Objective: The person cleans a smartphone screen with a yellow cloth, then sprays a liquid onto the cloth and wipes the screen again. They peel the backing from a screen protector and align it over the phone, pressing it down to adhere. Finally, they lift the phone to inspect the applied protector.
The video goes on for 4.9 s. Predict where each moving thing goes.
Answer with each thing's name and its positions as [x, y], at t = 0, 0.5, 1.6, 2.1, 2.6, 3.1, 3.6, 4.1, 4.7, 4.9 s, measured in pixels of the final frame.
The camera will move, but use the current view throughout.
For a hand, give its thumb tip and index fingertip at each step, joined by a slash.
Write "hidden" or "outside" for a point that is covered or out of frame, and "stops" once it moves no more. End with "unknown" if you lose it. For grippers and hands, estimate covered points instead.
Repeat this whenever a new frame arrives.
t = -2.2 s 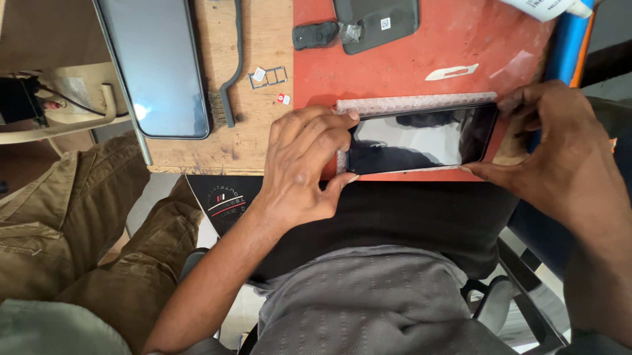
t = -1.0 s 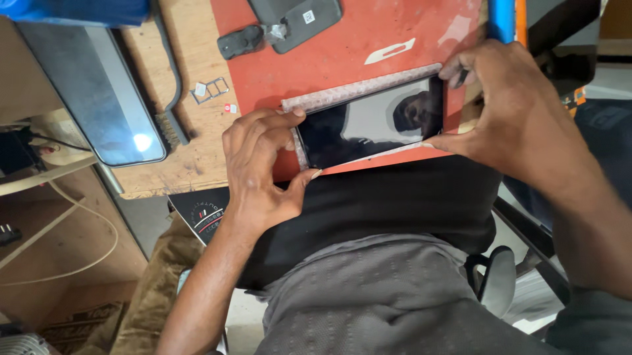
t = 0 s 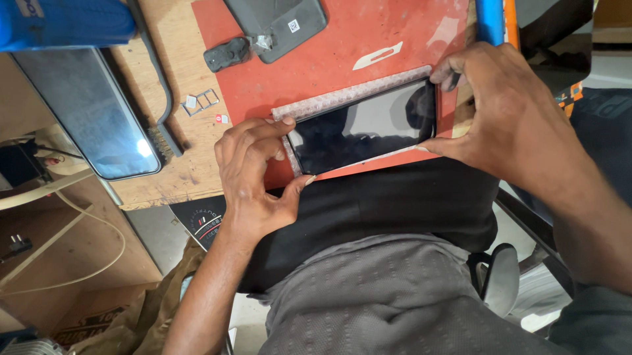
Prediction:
clear black-edged glass screen protector: [363, 127] [364, 125] [363, 128] [359, 135] [355, 141] [356, 134] [356, 134] [355, 135] [356, 131] [355, 129]
left hand: [312, 175]/[280, 156] [312, 174]/[280, 156] [311, 179]/[274, 159] [310, 185]/[273, 149] [309, 188]/[273, 124] [307, 188]/[275, 125] [306, 190]/[276, 126] [305, 194]/[276, 124] [275, 139]/[275, 138] [278, 133]/[280, 138]
right hand: [431, 146]/[446, 73] [431, 144]/[448, 73] [423, 153]/[435, 86] [417, 150]/[434, 117] [323, 194]/[308, 186] [320, 178]/[298, 162] [315, 158]/[286, 135] [338, 146]/[319, 128] [375, 159]/[394, 96] [368, 157]/[390, 95]

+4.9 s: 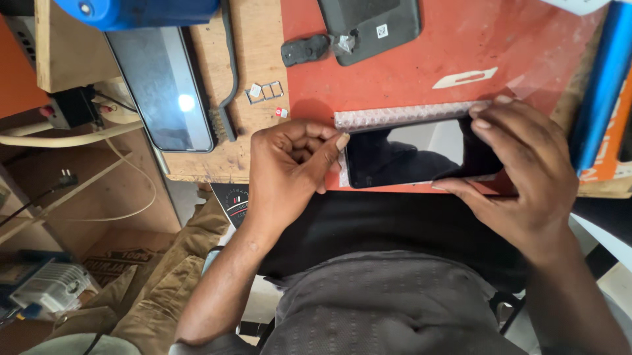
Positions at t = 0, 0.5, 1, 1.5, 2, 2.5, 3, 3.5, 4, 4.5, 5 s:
left hand: [341, 139]/[340, 143] [342, 138]/[339, 142] [344, 138]/[334, 149] [337, 138]/[333, 136] [361, 192]/[351, 128] [363, 189]/[353, 131] [361, 190]/[353, 134] [361, 194]/[353, 138] [361, 196]/[353, 140] [363, 193]/[354, 140] [364, 193]/[357, 138]
right hand: [432, 181]/[478, 123] [429, 173]/[468, 132] [427, 177]/[463, 136] [429, 177]/[467, 133] [481, 185]/[520, 117] [485, 184]/[526, 114] [484, 184]/[522, 120] [488, 181]/[531, 121] [484, 180]/[524, 118] [491, 183]/[525, 113] [495, 178]/[542, 105]

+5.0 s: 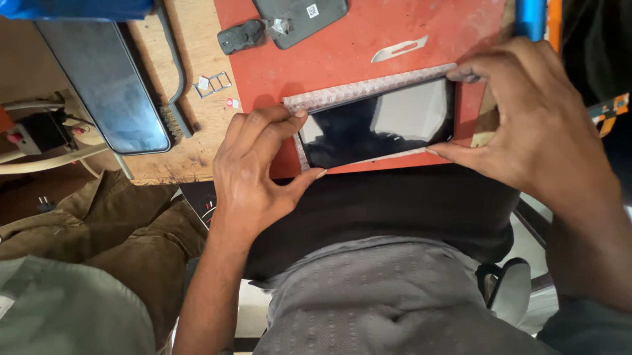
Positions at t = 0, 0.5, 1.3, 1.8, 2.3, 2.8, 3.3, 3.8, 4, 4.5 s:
clear black-edged glass screen protector: [378, 124] [381, 122] [379, 121] [376, 118] [375, 123] [375, 131] [375, 133] [378, 134] [381, 137] [408, 166]
left hand: [319, 175]/[300, 120] [319, 173]/[300, 119] [321, 171]/[302, 116] [321, 167]/[301, 116] [318, 172]/[298, 117] [314, 181]/[291, 123] [315, 184]/[290, 121] [314, 183]/[289, 122] [313, 185]/[290, 124] [331, 208]/[314, 156]
right hand: [441, 148]/[468, 70] [441, 147]/[464, 73] [441, 145]/[452, 77] [435, 148]/[451, 109] [433, 150]/[453, 76] [430, 156]/[466, 78] [432, 156]/[467, 85] [442, 154]/[483, 83] [445, 157]/[484, 87] [466, 185]/[510, 91]

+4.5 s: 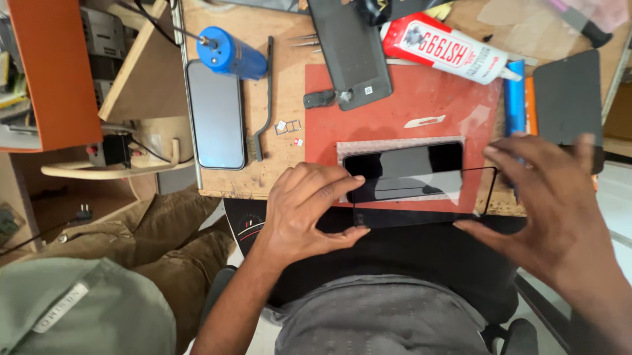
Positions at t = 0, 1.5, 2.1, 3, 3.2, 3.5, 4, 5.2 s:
clear black-edged glass screen protector: [423, 198] [604, 164] [505, 232] [480, 243] [477, 242] [473, 242] [463, 239] [451, 244]
black backing sheet with gold lettering: [403, 6] [486, 71] [484, 222] [476, 242] [475, 243] [471, 243] [463, 240] [450, 245]
left hand: [361, 226]/[358, 179] [436, 121]/outside [423, 267]/[443, 156] [406, 291]/[437, 184] [405, 294]/[435, 187] [401, 292]/[432, 187] [394, 287]/[424, 184] [386, 287]/[414, 182]
right hand: [466, 224]/[493, 154] [576, 211]/outside [505, 261]/outside [473, 264]/[576, 232] [472, 266]/[567, 232] [472, 268]/[560, 234] [468, 269]/[542, 229] [459, 273]/[522, 228]

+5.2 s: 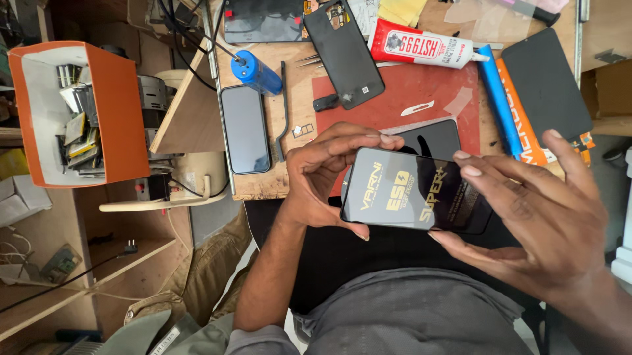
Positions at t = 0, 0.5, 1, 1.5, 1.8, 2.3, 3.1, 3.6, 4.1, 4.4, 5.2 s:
clear black-edged glass screen protector: [419, 191] [414, 193] [415, 194] [415, 195] [413, 194] [413, 196] [414, 196] [413, 193] [412, 189] [408, 192] [404, 191]
left hand: [369, 237]/[377, 138] [366, 239]/[370, 141] [364, 238]/[370, 139] [368, 237]/[372, 141] [367, 236]/[371, 140] [364, 237]/[370, 140] [366, 237]/[373, 143] [366, 236]/[375, 139] [362, 233]/[373, 139] [358, 234]/[368, 142] [355, 230]/[369, 142]
right hand: [439, 228]/[471, 165] [434, 233]/[468, 167] [437, 235]/[467, 170] [438, 233]/[469, 171] [436, 235]/[467, 173] [438, 238]/[463, 176] [437, 237]/[458, 182] [436, 234]/[458, 179] [432, 228]/[456, 176] [430, 231]/[451, 181] [420, 233]/[448, 174]

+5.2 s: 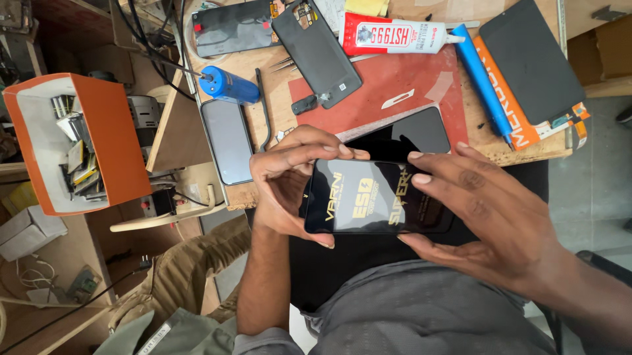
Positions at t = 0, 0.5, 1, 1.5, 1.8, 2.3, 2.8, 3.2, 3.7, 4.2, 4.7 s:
clear black-edged glass screen protector: [380, 197] [378, 194] [374, 192] [374, 190] [376, 191] [374, 195] [375, 203] [384, 224] [378, 229] [370, 223] [384, 210]
black backing sheet with gold lettering: [380, 197] [378, 194] [374, 192] [374, 190] [376, 191] [374, 195] [375, 203] [384, 224] [378, 229] [370, 223] [384, 210]
left hand: [333, 243]/[336, 151] [326, 244]/[328, 146] [323, 244]/[327, 143] [322, 238]/[328, 143] [325, 239]/[331, 142] [324, 244]/[326, 147] [330, 257]/[329, 153] [334, 281]/[331, 167] [332, 292]/[327, 170] [324, 279]/[297, 172] [324, 264]/[303, 149]
right hand: [406, 236]/[422, 176] [403, 234]/[422, 172] [399, 236]/[428, 169] [405, 221]/[450, 151] [383, 235]/[407, 156] [388, 227]/[411, 154] [391, 238]/[405, 176] [394, 261]/[392, 221] [400, 261]/[418, 209] [409, 252]/[460, 163] [420, 243]/[480, 155]

